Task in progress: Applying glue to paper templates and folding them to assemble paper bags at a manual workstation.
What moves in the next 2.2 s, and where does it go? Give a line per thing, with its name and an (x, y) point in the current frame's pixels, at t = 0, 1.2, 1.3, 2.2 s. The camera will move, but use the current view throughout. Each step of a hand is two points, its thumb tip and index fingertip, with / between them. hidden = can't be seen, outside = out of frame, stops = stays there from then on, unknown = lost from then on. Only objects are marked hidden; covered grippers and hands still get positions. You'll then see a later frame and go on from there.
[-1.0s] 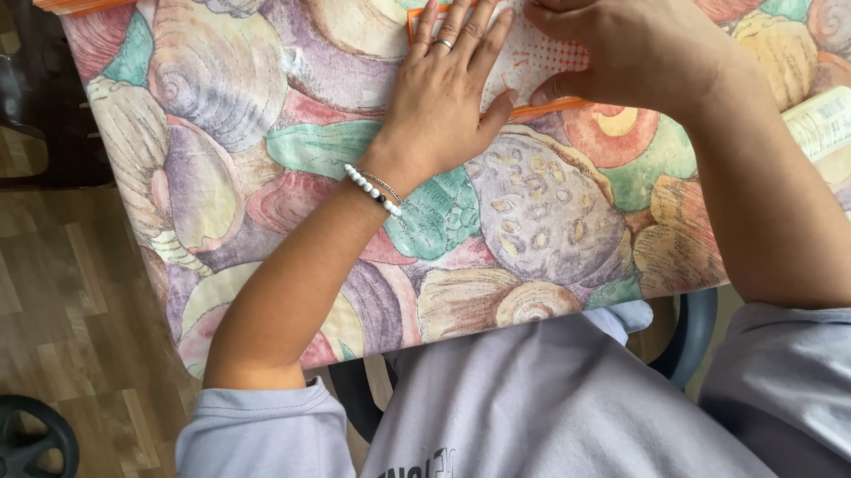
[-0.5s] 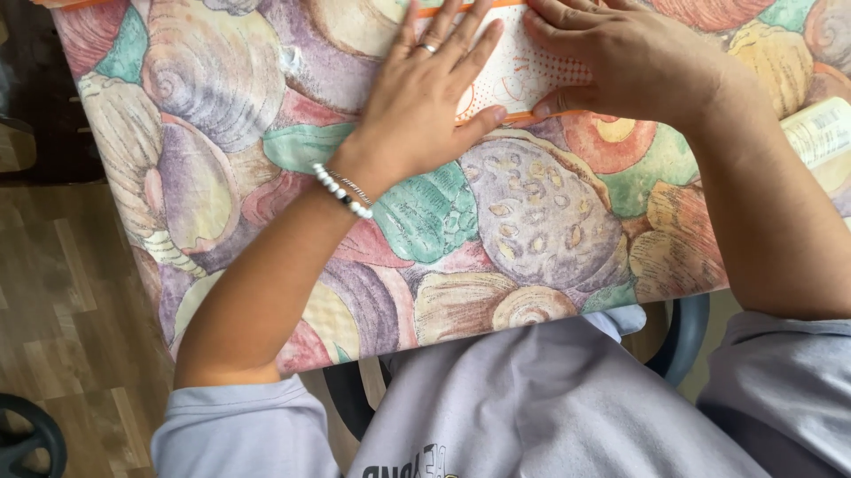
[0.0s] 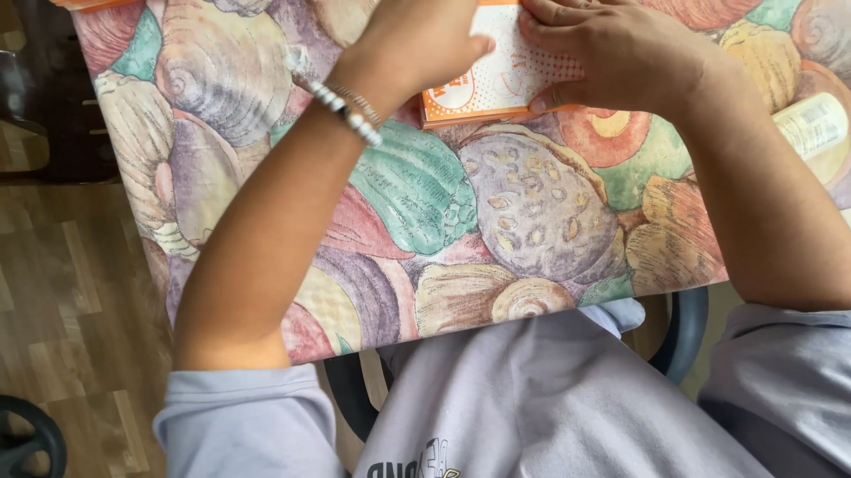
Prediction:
stack of orange and white paper bags: (529, 60) (529, 60) (529, 60) (557, 24)
left hand: (491, 47)/(467, 20) (512, 72)/(472, 14) (511, 72)/(463, 11) (534, 52)/(463, 22)
right hand: (547, 103)/(520, 23) (532, 109)/(513, 22) (532, 111)/(513, 22) outside/(665, 16)

